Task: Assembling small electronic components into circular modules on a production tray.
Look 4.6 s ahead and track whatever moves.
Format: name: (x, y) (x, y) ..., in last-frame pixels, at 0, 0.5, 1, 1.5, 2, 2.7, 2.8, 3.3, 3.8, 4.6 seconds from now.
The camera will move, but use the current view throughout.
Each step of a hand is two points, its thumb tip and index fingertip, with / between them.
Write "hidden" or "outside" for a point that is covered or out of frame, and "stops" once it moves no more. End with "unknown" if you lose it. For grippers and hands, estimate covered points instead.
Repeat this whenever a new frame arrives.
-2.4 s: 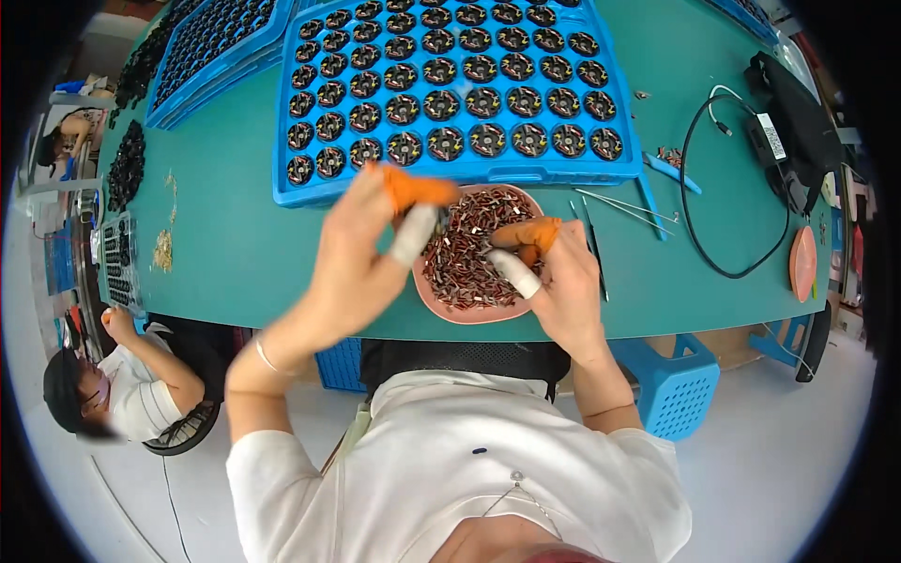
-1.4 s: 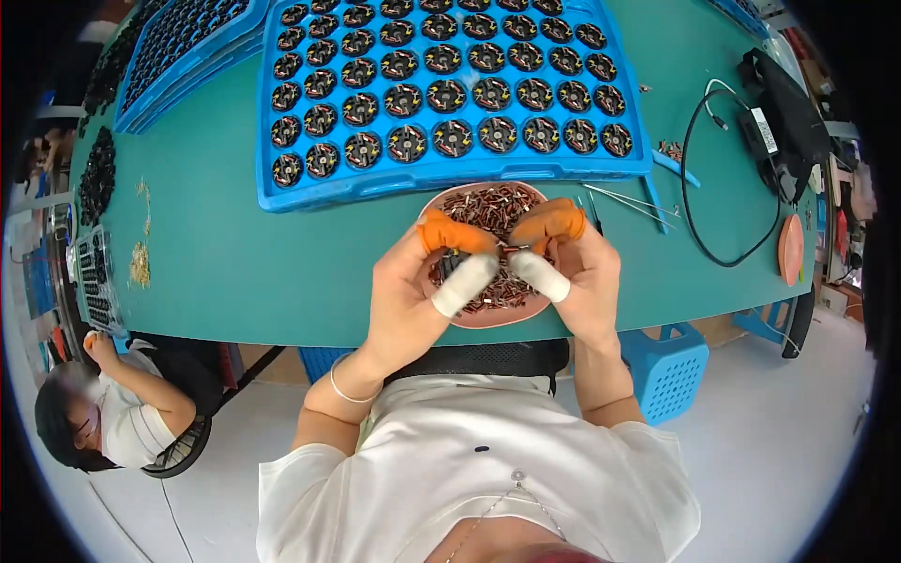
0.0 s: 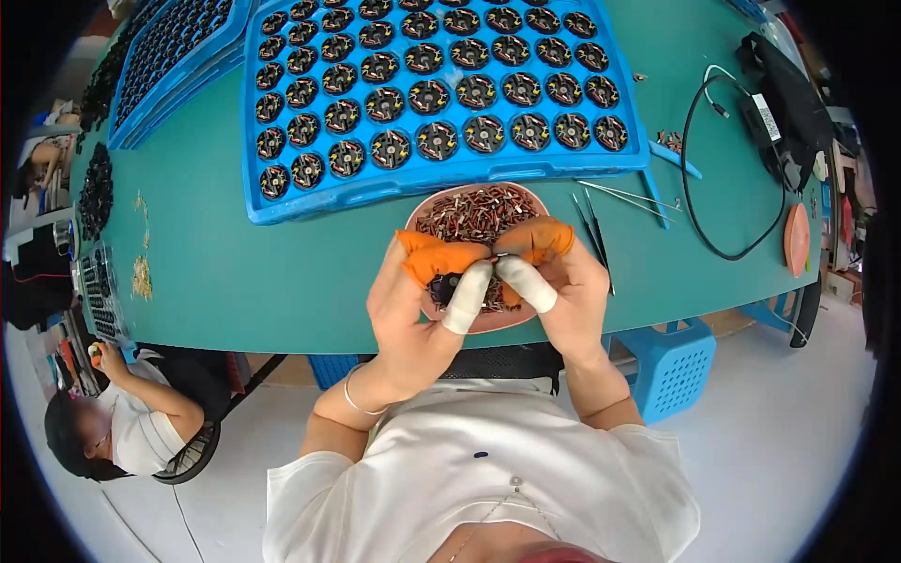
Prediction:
black round motor end cap: (445, 287) (452, 294) (483, 243) (479, 248) (481, 248) (463, 237) (463, 236) (469, 239) (478, 240) (484, 239)
left hand: (478, 271)/(474, 255) (488, 269)/(476, 254) (485, 278)/(464, 213) (488, 284)/(465, 222) (484, 287)/(463, 222) (463, 258)/(450, 213) (466, 259)/(450, 213) (470, 259)/(454, 210) (478, 266)/(466, 206) (481, 268)/(466, 218)
right hand: (502, 272)/(502, 250) (506, 261)/(506, 240) (522, 254)/(522, 238) (507, 266)/(511, 245) (507, 270)/(511, 245) (498, 268)/(508, 246) (498, 267)/(508, 246) (499, 261)/(515, 245) (499, 273)/(519, 227) (498, 265)/(520, 217)

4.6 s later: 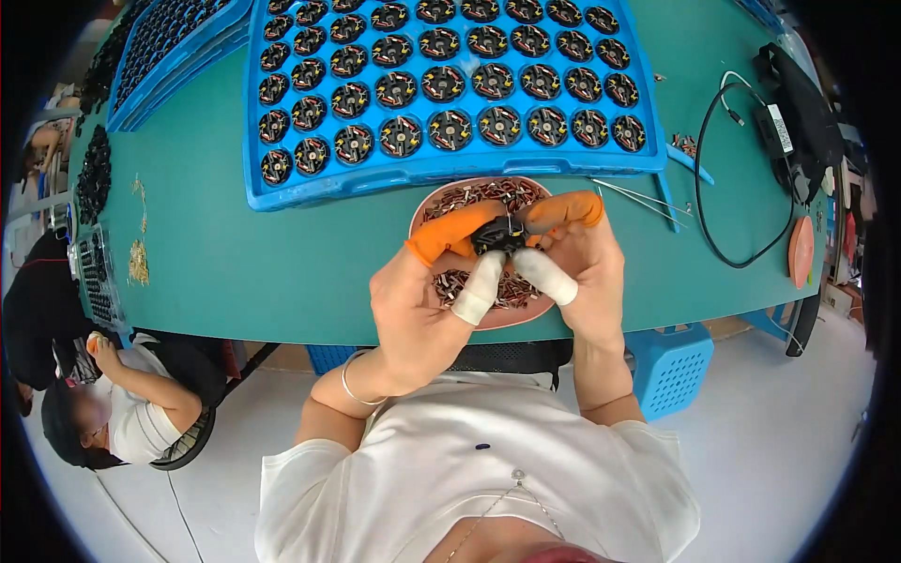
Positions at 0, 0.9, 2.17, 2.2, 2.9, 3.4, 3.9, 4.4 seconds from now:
black round motor end cap: (498, 235) (504, 221) (476, 221) (469, 219) (486, 267) (473, 270) (470, 275) (466, 281)
left hand: (493, 265)/(480, 212) (492, 253)/(484, 201) (474, 244)/(476, 196) (471, 244)/(473, 194) (505, 280)/(505, 235) (501, 269)/(495, 248) (497, 262)/(495, 237) (494, 263)/(493, 243)
right hand: (511, 263)/(537, 214) (515, 254)/(542, 200) (520, 258)/(543, 198) (519, 263)/(535, 212) (529, 258)/(530, 226) (523, 258)/(526, 231) (517, 252)/(522, 229) (515, 252)/(525, 229)

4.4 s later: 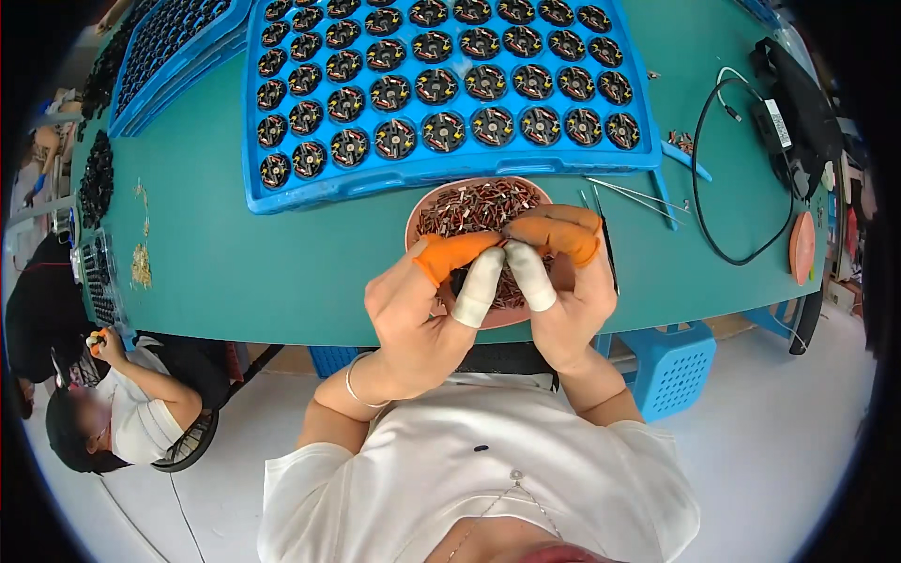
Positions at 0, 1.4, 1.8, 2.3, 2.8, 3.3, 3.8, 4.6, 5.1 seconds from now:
black round motor end cap: (459, 280) (480, 229) (479, 229) (489, 235) (493, 235) (488, 238) (492, 234) (496, 224) (489, 222)
left hand: (486, 261)/(485, 242) (489, 263)/(472, 200) (483, 252)/(465, 196) (486, 262)/(479, 201) (487, 265)/(478, 200) (484, 263)/(474, 203) (488, 262)/(473, 213) (476, 255)/(466, 210) (470, 252)/(459, 192)
right hand: (508, 251)/(517, 228) (512, 255)/(518, 229) (517, 250)/(527, 234) (511, 266)/(526, 240) (511, 269)/(528, 236) (504, 269)/(525, 234) (503, 263)/(531, 221) (495, 253)/(524, 205) (534, 237)/(524, 202)

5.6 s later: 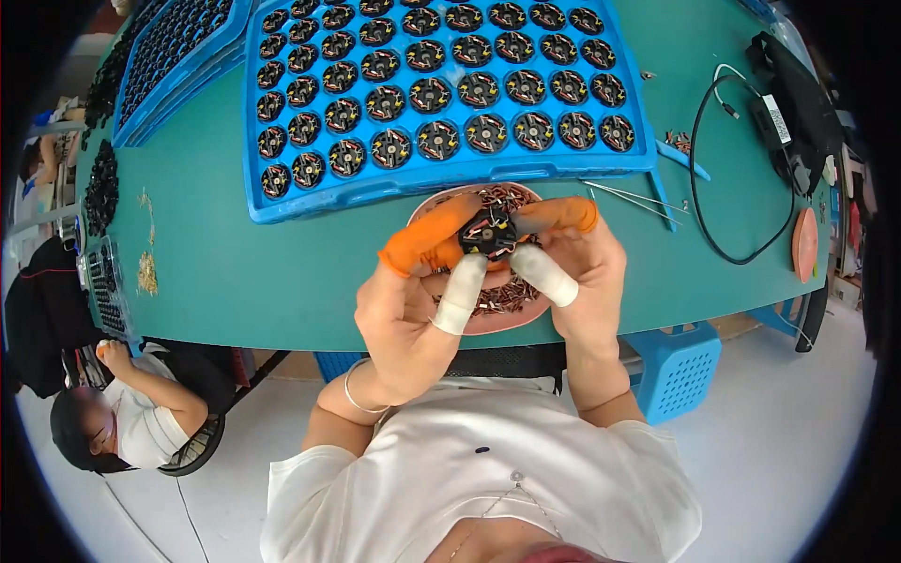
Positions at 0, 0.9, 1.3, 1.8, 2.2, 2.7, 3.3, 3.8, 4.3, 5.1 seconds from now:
black round motor end cap: (489, 235) (486, 223) (491, 224) (532, 215) outside outside stops
black round motor end cap: hidden hidden hidden hidden hidden hidden hidden (413, 33) (437, 272) (449, 282)
left hand: (470, 264)/(459, 203) (474, 251)/(459, 189) (483, 259)/(458, 195) (512, 257)/(499, 178) (545, 30)/outside outside outside (409, 28)/outside (461, 270)/(460, 246) (484, 266)/(473, 246)
right hand: (516, 260)/(526, 214) (527, 244)/(521, 203) (510, 249)/(525, 201) (537, 237)/(577, 192) (560, 235)/(587, 185) (502, 276)/(515, 237) (502, 286)/(482, 258) (484, 285)/(486, 259) (507, 259)/(520, 219) (501, 261)/(506, 234)

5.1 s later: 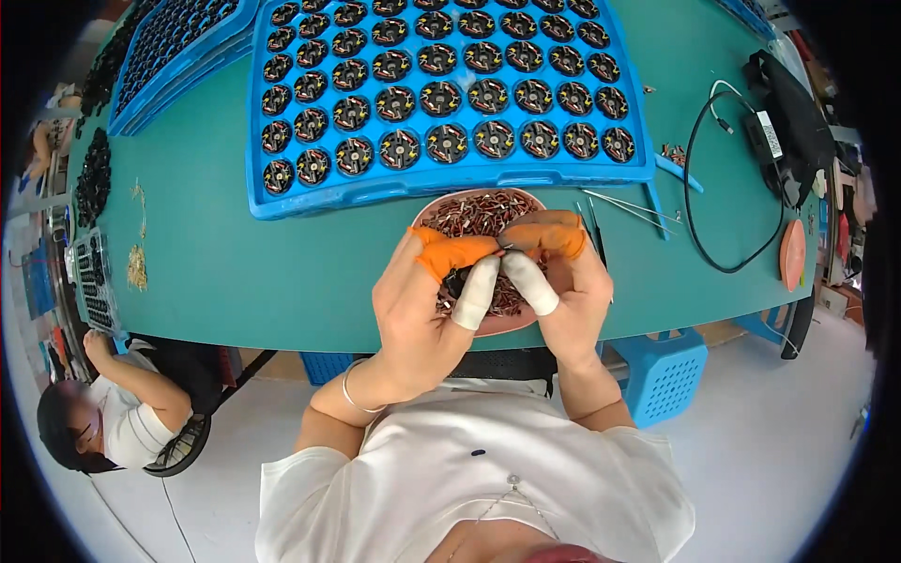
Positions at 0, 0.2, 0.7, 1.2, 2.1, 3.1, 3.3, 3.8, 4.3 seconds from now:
black round motor end cap: (455, 284) (457, 291) (459, 284) (487, 246) (474, 231) (482, 238) (484, 239) (489, 241) (496, 245)
left hand: (489, 270)/(480, 249) (486, 267)/(477, 250) (489, 274)/(481, 231) (492, 277)/(477, 216) (478, 261)/(460, 205) (480, 258)/(469, 204) (481, 262)/(470, 204) (490, 271)/(479, 214) (490, 268)/(479, 218)
right hand: (505, 265)/(511, 238) (503, 263)/(512, 239) (512, 252)/(517, 234) (512, 259)/(514, 237) (499, 263)/(515, 236) (510, 267)/(523, 249) (507, 271)/(520, 244) (508, 274)/(527, 242) (505, 269)/(530, 234)

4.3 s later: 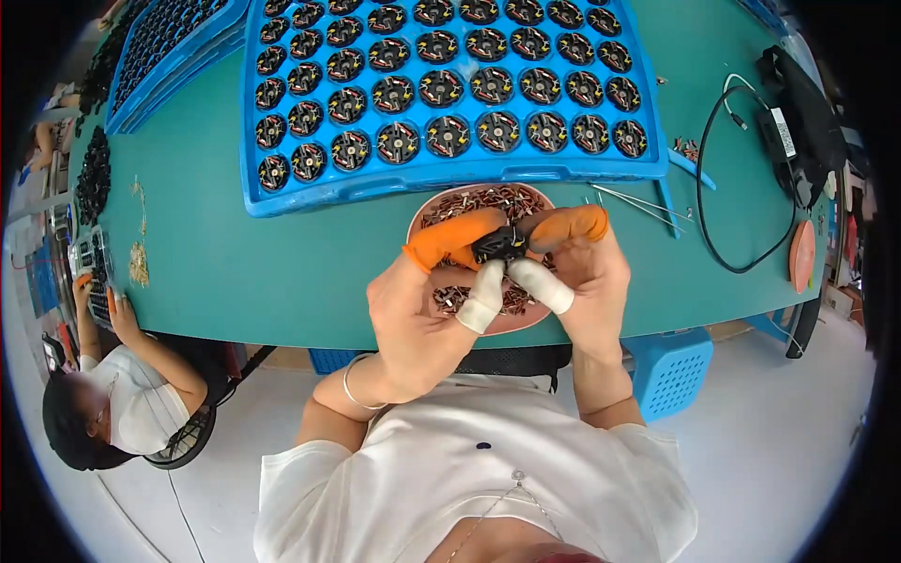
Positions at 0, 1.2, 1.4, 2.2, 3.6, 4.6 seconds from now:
black round motor end cap: (500, 245) (494, 226) (503, 229) (494, 220) (499, 235) (525, 266)
black tweezers: (600, 201) (600, 201) (600, 201) (600, 201) (600, 201) (662, 275)
left hand: (493, 269)/(482, 217) (483, 259)/(462, 206) (492, 262)/(472, 214) (485, 252)/(460, 199) (496, 252)/(484, 192) (532, 274)/(536, 247)
right hand: (509, 270)/(536, 233) (521, 249)/(533, 214) (517, 248)/(534, 213) (515, 248)/(531, 216) (597, 253)/(590, 228) (609, 275)/(621, 254)

